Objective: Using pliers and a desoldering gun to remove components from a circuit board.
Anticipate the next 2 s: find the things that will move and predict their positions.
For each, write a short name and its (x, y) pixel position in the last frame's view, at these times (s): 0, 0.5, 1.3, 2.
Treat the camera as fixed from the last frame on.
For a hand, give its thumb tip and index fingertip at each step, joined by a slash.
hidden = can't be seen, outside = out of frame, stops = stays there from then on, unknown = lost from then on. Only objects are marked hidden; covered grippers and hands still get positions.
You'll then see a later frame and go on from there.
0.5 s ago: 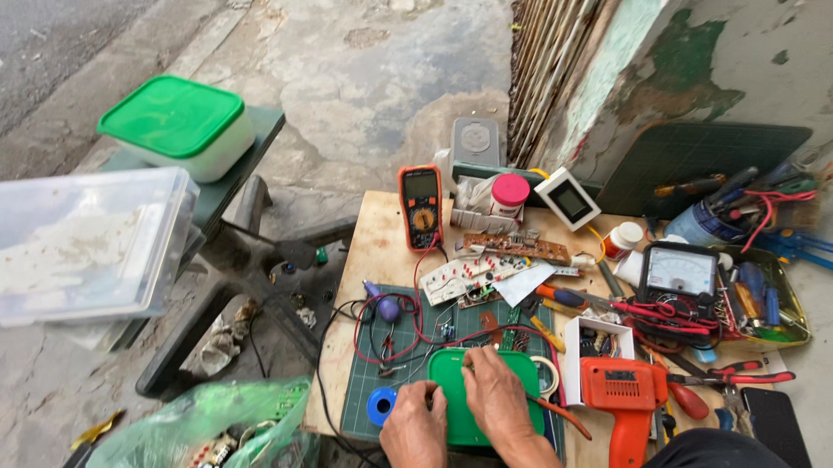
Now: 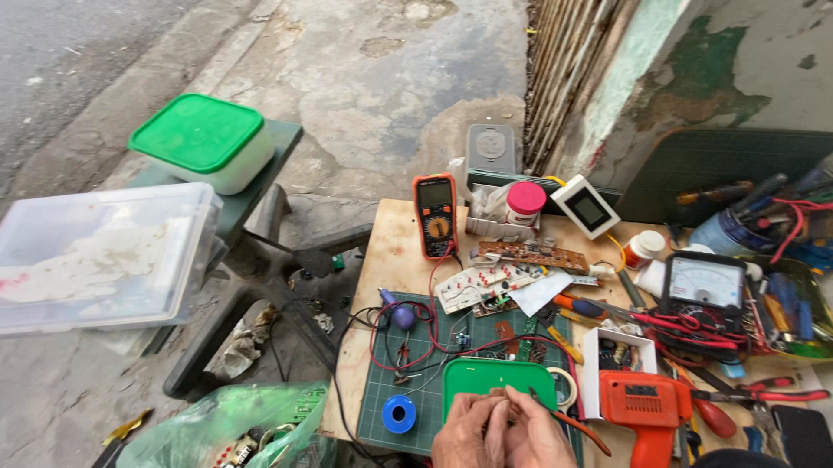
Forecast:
small circuit board piece: hidden (440, 337) (441, 285) hidden
small green electronic component: hidden hidden (476, 324) (509, 295)
left hand: (503, 404)/(505, 399) (436, 339)/(423, 311) (434, 288)/(439, 273) (358, 222)/(353, 197)
right hand: (507, 387)/(496, 390) (526, 328)/(514, 321) (482, 277)/(445, 308) (508, 278)/(499, 285)

